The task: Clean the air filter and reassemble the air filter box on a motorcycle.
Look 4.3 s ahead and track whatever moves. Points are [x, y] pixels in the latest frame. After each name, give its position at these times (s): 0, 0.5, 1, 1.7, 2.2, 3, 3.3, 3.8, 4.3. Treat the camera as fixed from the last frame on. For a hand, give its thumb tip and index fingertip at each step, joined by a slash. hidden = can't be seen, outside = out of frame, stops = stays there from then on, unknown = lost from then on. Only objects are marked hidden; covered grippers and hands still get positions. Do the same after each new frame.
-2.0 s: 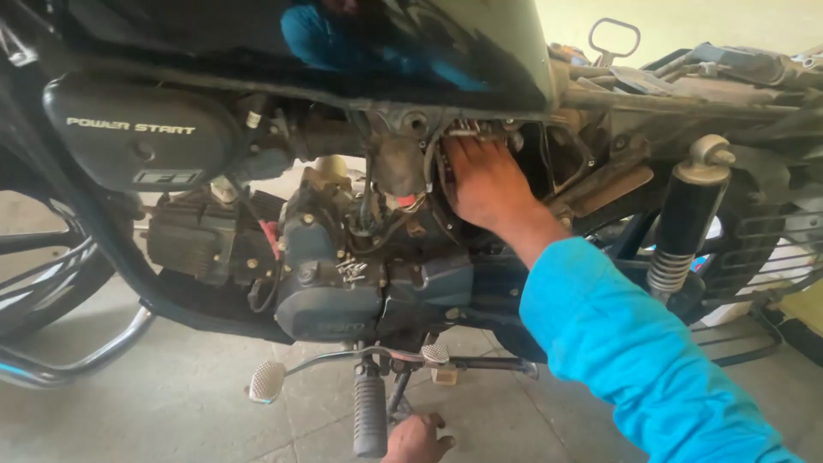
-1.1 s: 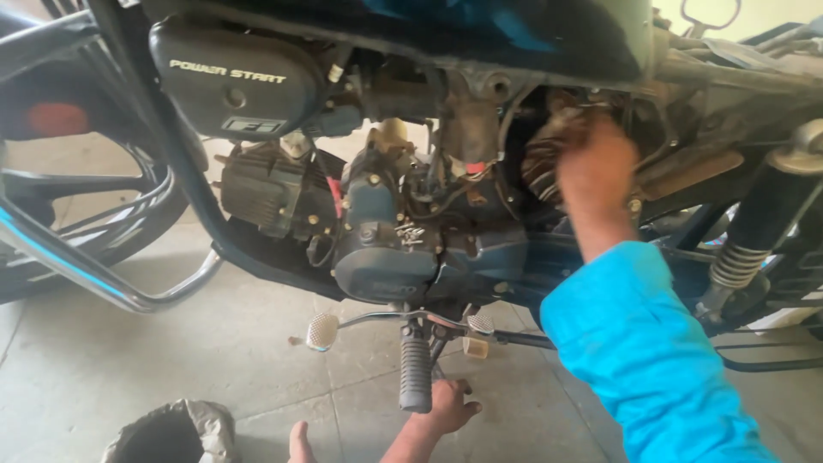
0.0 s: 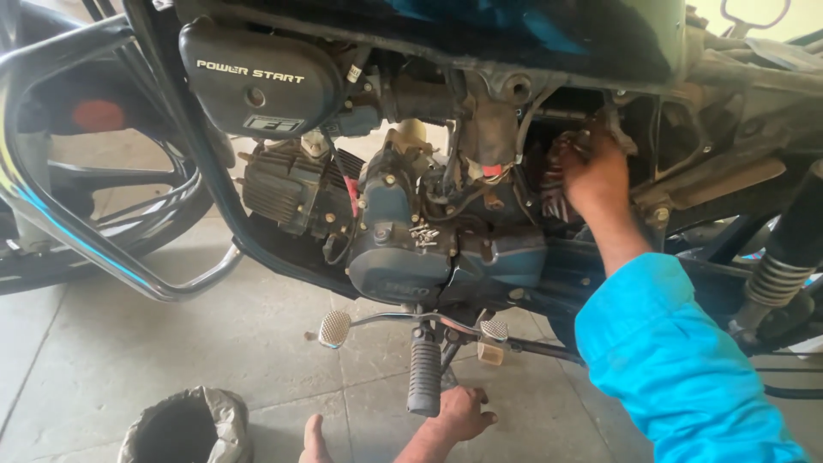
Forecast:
striped cleaning rag: [563, 174] [573, 181] [579, 167] [566, 167] [564, 186] [535, 301] [487, 372] [483, 370] [479, 370]
left hand: [494, 420]/[482, 401] [495, 420]/[483, 401] [496, 417]/[485, 399] [498, 423]/[487, 405] [494, 420]/[484, 402] [511, 410]/[513, 412] [478, 369]/[501, 373] [478, 386]/[484, 381] [476, 390]/[479, 385]
right hand: [560, 156]/[601, 116] [575, 157]/[567, 132] [609, 125]/[593, 125] [572, 146]/[565, 128] [572, 197]/[571, 181] [557, 364]/[560, 334] [582, 312]/[594, 295] [636, 149]/[712, 108] [641, 128]/[700, 114]

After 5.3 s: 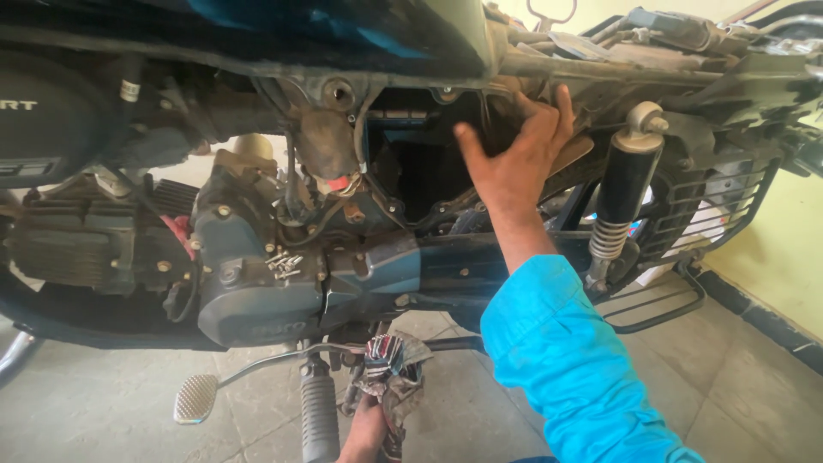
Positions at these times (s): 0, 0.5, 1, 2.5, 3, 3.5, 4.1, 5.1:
striped cleaning rag: [393, 376] [397, 382] [448, 380] [430, 207] [425, 207] [427, 222] [399, 205] [403, 158]
left hand: [390, 395]/[396, 389] [388, 394]/[397, 383] [407, 397]/[439, 387] [423, 408]/[425, 389] [424, 409]/[425, 389] [426, 410]/[429, 390] stops
right hand: [471, 124]/[522, 98] [472, 230]/[506, 174] [474, 386]/[468, 375] [428, 203]/[421, 198] [413, 171]/[396, 152] [441, 222]/[425, 214] [429, 142]/[407, 145] [376, 197]/[406, 138]

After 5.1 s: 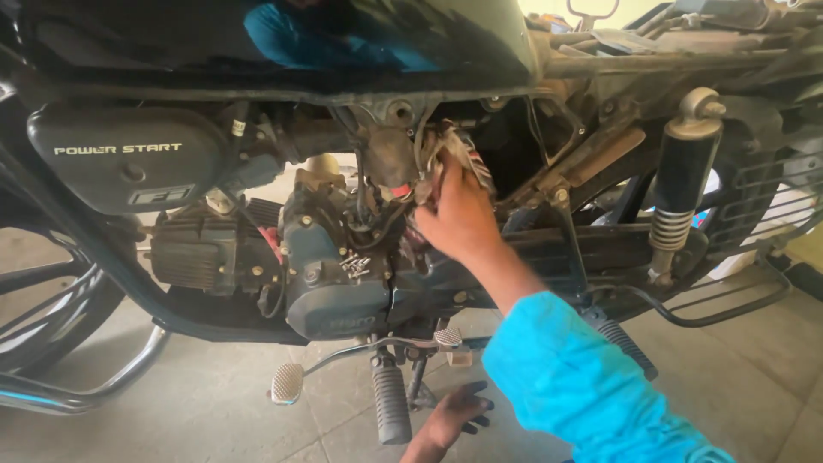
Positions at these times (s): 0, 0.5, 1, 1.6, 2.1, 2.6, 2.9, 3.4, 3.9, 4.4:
striped cleaning rag: [444, 167] [448, 168] [430, 155] [443, 158] [466, 145] [478, 135] [465, 131] [483, 159] [488, 178] [488, 171]
right hand: [421, 204]/[446, 150] [459, 156]/[457, 138] [432, 119]/[438, 109] [456, 154]/[488, 115] [484, 143]/[477, 131] [476, 150]/[482, 119] [471, 129]/[478, 110] [497, 141]/[494, 133] [499, 163]/[500, 142] [504, 150]/[503, 137]

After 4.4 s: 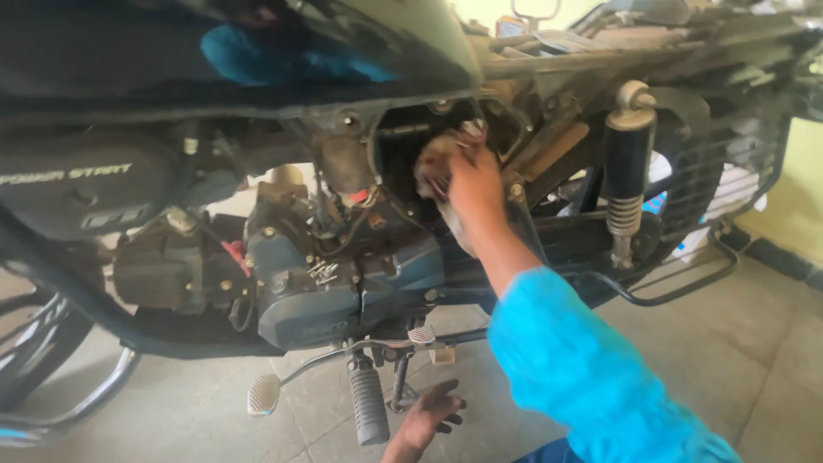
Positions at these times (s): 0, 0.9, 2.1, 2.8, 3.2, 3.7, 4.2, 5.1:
striped cleaning rag: [440, 174] [420, 213] [425, 185] [412, 159] [414, 169] [405, 158] stops
right hand: [453, 152]/[452, 139] [418, 202]/[414, 188] [439, 206]/[445, 198] [411, 179]/[402, 158] [431, 208]/[427, 205] [418, 188]/[413, 182] [416, 184]/[410, 173] [407, 165]/[407, 160]

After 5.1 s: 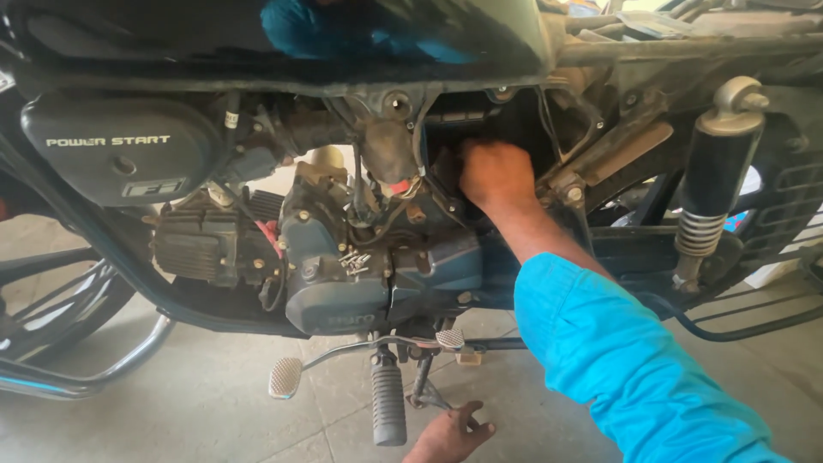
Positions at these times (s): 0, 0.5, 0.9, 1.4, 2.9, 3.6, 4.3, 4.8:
striped cleaning rag: [464, 152] [470, 165] [474, 175] [469, 188] [463, 187] [480, 200] [473, 194] [468, 189]
right hand: [467, 162]/[467, 157] [473, 164]/[468, 161] [481, 206]/[474, 202] [474, 205]/[463, 183] [471, 190]/[470, 182] [479, 211]/[476, 203] [467, 176]/[465, 166] [478, 192]/[467, 180]

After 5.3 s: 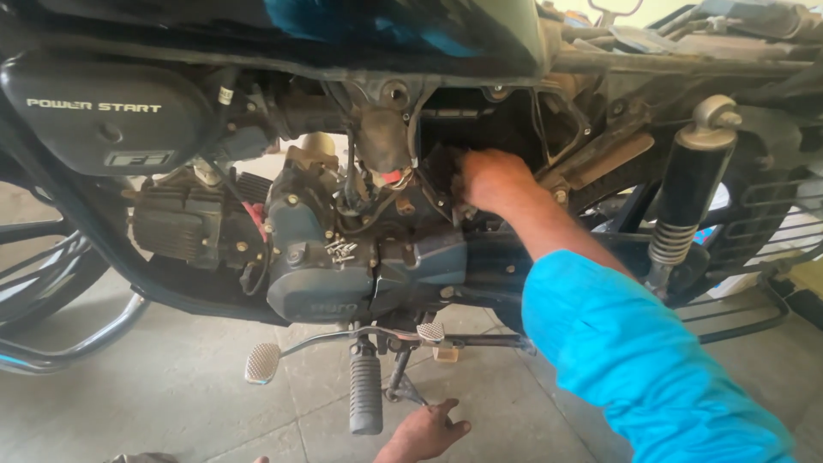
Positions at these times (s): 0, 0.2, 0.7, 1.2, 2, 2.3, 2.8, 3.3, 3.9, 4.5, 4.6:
striped cleaning rag: [459, 190] [463, 193] [474, 200] [443, 160] [431, 147] [442, 183] [464, 118] [460, 105] [508, 135] [492, 121] [492, 131]
right hand: [460, 188]/[457, 169] [465, 168]/[458, 157] [482, 206]/[484, 180] [443, 187]/[457, 139] [431, 143]/[437, 109] [455, 198]/[453, 171] [429, 159]/[433, 118] [440, 132]/[442, 122] [479, 162]/[505, 127] [454, 148]/[474, 118] [462, 167]/[491, 129]

